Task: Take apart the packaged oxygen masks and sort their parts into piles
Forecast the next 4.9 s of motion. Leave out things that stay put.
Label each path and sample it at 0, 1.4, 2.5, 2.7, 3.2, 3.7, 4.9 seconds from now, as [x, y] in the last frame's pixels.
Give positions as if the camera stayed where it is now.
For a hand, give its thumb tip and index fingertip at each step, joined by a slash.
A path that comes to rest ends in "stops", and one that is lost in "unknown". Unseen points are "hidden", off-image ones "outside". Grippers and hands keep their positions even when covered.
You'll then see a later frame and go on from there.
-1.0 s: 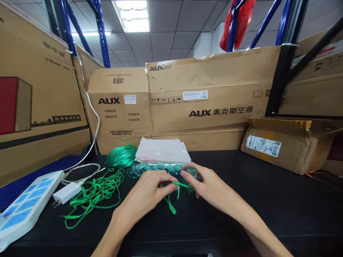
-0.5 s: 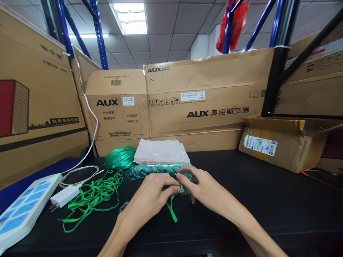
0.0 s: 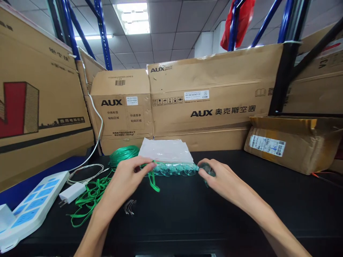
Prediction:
clear green oxygen mask: [207, 173] [190, 195] [181, 189] [181, 185] [178, 186] [179, 184] [180, 178]
left hand: [155, 163]/[156, 165] [181, 183]/[178, 198] [178, 175]/[179, 187] [178, 177]/[180, 184] [174, 177]/[175, 180] [174, 174]/[172, 173] [175, 173]/[177, 176]
right hand: [200, 168]/[195, 167] [180, 212]/[178, 192] [181, 181]/[173, 177] [179, 184]/[175, 176] [175, 183]/[169, 179] [177, 177]/[170, 176] [177, 173]/[171, 167]

